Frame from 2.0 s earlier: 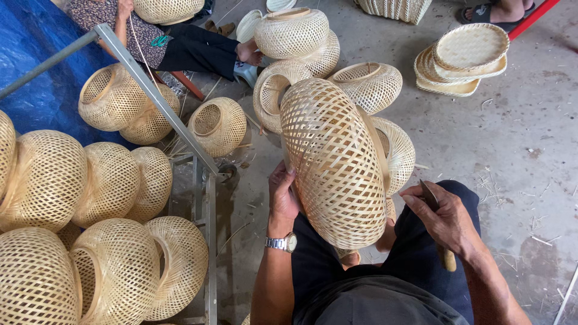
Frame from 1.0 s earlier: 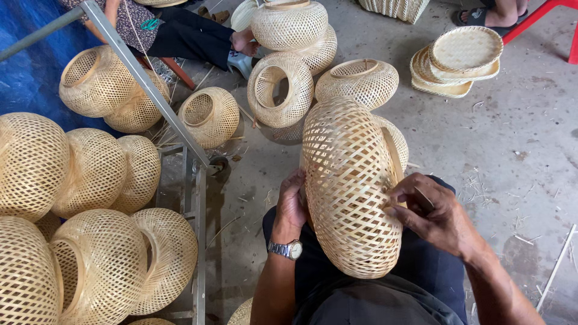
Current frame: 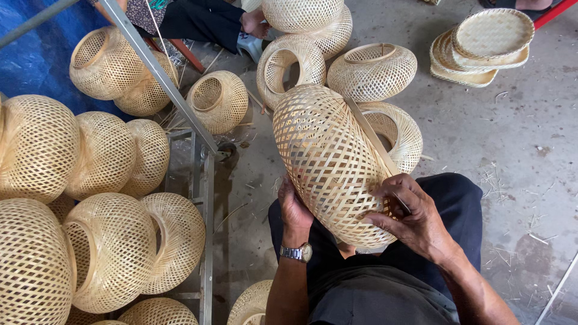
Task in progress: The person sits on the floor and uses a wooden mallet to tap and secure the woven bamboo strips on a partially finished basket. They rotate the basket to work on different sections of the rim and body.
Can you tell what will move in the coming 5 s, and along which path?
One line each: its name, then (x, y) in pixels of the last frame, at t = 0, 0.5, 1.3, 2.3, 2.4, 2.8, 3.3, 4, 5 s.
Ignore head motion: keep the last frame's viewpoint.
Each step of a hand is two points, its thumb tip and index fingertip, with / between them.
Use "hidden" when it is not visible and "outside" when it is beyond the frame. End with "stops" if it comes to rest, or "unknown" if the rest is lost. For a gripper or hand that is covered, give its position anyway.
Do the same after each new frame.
round woven bamboo basket: (337, 166) (336, 171) (339, 168) (340, 172) (341, 172) (341, 174) (344, 174) (345, 175) (347, 182)
knife with wooden handle: (413, 217) (412, 220) (420, 224) (416, 229) (416, 228) (426, 222) (424, 226) (415, 233) (418, 225)
left hand: (284, 179)/(300, 168) (284, 182)/(298, 172) (286, 187)/(299, 172) (287, 183)/(301, 169) (288, 183)/(301, 169) (287, 179)/(301, 171) (281, 176)/(298, 168) (296, 182)/(304, 178) (294, 180)/(308, 175)
right hand: (368, 222)/(374, 196) (368, 224)/(373, 200) (382, 219)/(383, 202) (376, 231)/(375, 205) (377, 231)/(375, 204) (391, 215)/(389, 201) (390, 221)/(389, 209) (372, 231)/(374, 220) (375, 226)/(375, 208)

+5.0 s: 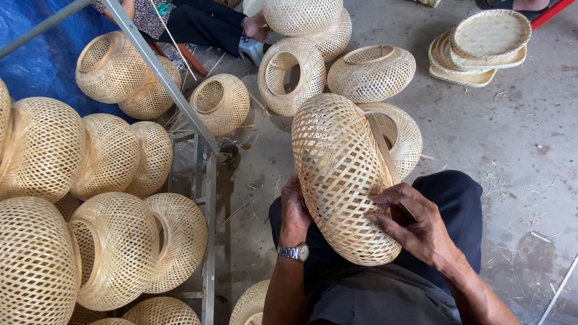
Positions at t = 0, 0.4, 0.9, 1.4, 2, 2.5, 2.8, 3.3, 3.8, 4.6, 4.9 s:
round woven bamboo basket: (347, 179) (345, 179) (343, 177) (339, 170) (344, 172) (343, 168) (343, 166) (340, 164) (339, 168) (347, 171) (345, 172)
knife with wooden handle: (415, 219) (410, 220) (419, 218) (418, 228) (410, 232) (415, 230) (442, 234) (434, 237) (424, 231) (406, 200) (399, 196)
left hand: (294, 177)/(308, 173) (294, 179)/(307, 174) (293, 176)/(304, 175) (281, 178)/(297, 172) (283, 184)/(302, 174) (280, 181)/(300, 170) (283, 187)/(299, 175) (280, 178)/(298, 167) (295, 176)/(304, 167) (307, 155)/(317, 157) (307, 157)/(317, 158)
right hand: (374, 221)/(374, 203) (370, 223)/(373, 204) (379, 217)/(384, 200) (379, 231)/(381, 213) (369, 238)/(373, 216) (380, 231)/(385, 209) (411, 215)/(418, 200) (405, 220)/(406, 206) (391, 220)/(391, 206) (373, 211)/(368, 185) (365, 211)/(360, 186)

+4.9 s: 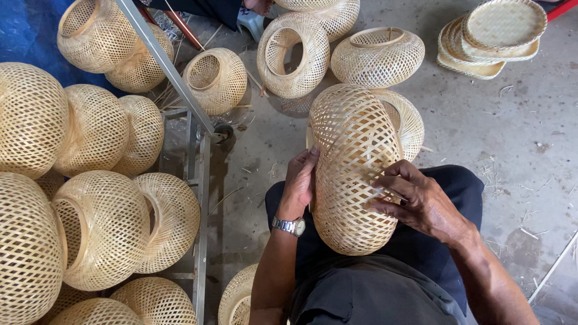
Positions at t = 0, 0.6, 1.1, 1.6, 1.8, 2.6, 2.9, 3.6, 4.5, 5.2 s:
round woven bamboo basket: (355, 169) (346, 164) (341, 169) (338, 165) (338, 165) (334, 170) (336, 172) (342, 174) (344, 171) (328, 156)
knife with wooden handle: (414, 200) (433, 209) (415, 223) (403, 206) (401, 204) (405, 204) (401, 203) (419, 178) (428, 185) (443, 219)
left hand: (313, 150)/(324, 151) (312, 163)/(317, 151) (315, 177)/(314, 160) (312, 171)/(314, 159) (312, 169)/(316, 158) (295, 174)/(303, 159) (297, 176)/(306, 162) (300, 173)/(313, 160) (304, 169)/(313, 158) (307, 173)/(303, 151)
right hand: (376, 213)/(373, 186) (394, 202)/(401, 185) (380, 224)/(379, 196) (371, 223)/(365, 193) (369, 220)/(365, 192) (370, 216)/(368, 193) (366, 220)/(361, 190) (381, 197)/(370, 175) (400, 182)/(399, 156) (390, 204)/(400, 162)

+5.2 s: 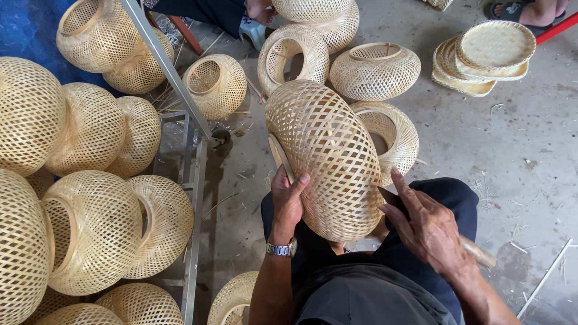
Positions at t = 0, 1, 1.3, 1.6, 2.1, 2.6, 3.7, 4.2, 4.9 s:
round woven bamboo basket: (325, 161) (324, 162) (321, 161) (305, 150) (286, 151) (309, 156) (341, 167) (345, 169) (320, 157)
knife with wooden handle: (435, 227) (444, 223) (413, 233) (405, 241) (410, 237) (423, 225) (428, 192) (425, 199) (400, 220)
left hand: (304, 177)/(300, 156) (307, 179)/(303, 159) (306, 181)/(300, 161) (320, 190)/(302, 168) (343, 205)/(305, 185) (315, 184)/(301, 168) (315, 166)/(319, 156) (319, 167)/(325, 156) (299, 172)/(307, 175)
right hand: (384, 210)/(395, 169) (387, 205)/(371, 175) (380, 217)/(371, 185) (390, 197)/(384, 170) (388, 186)/(386, 163) (408, 193)/(412, 170) (388, 211)/(374, 189) (388, 220)/(376, 192) (364, 219)/(378, 163)

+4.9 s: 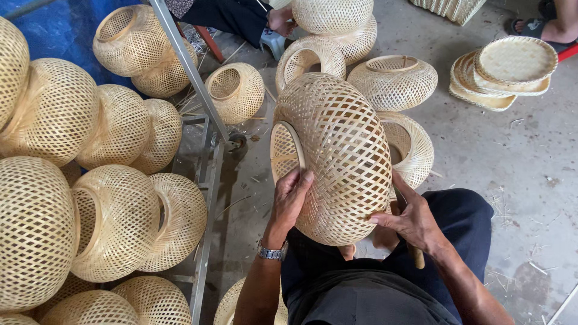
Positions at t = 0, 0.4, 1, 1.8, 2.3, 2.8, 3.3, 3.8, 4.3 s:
round woven bamboo basket: (331, 159) (336, 163) (334, 165) (333, 165) (334, 163) (333, 163) (345, 167) (346, 170) (343, 164)
knife with wooden handle: (409, 224) (432, 207) (417, 200) (414, 194) (417, 202) (415, 201) (425, 199) (417, 200) (424, 214)
left hand: (311, 172)/(319, 176) (326, 189)/(321, 168) (322, 195)/(317, 169) (320, 193)/(317, 173) (328, 192)/(325, 171) (328, 193)/(324, 170) (317, 198)/(313, 169) (315, 204)/(313, 170) (299, 192)/(308, 171)
right hand: (373, 221)/(389, 167) (389, 212)/(398, 175) (375, 222)/(371, 186) (371, 222)/(364, 189) (360, 224)/(348, 189) (359, 222)/(349, 191) (384, 216)/(389, 175) (372, 224)/(370, 174) (399, 185)/(401, 161)

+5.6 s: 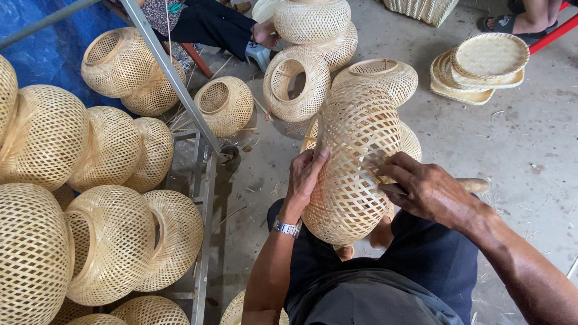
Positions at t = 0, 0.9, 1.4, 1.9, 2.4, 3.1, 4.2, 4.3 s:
round woven bamboo basket: (351, 162) (344, 152) (338, 151) (345, 156) (352, 146) (334, 151) (326, 150) (322, 148)
knife with wooden handle: (432, 187) (422, 244) (419, 215) (408, 193) (415, 188) (426, 201) (431, 212) (428, 212)
left hand: (324, 152)/(325, 164) (299, 159)/(314, 159) (304, 173)/(315, 174) (314, 184)/(318, 192) (288, 149)/(318, 148) (300, 144)/(311, 139) (317, 158)/(312, 139) (319, 160)/(309, 138)
right hand: (387, 196)/(375, 169) (415, 200)/(402, 200) (410, 185)/(398, 184) (397, 158)/(390, 173) (406, 163)/(402, 176) (398, 188)/(403, 174) (408, 193)/(402, 169) (404, 200)/(403, 176)

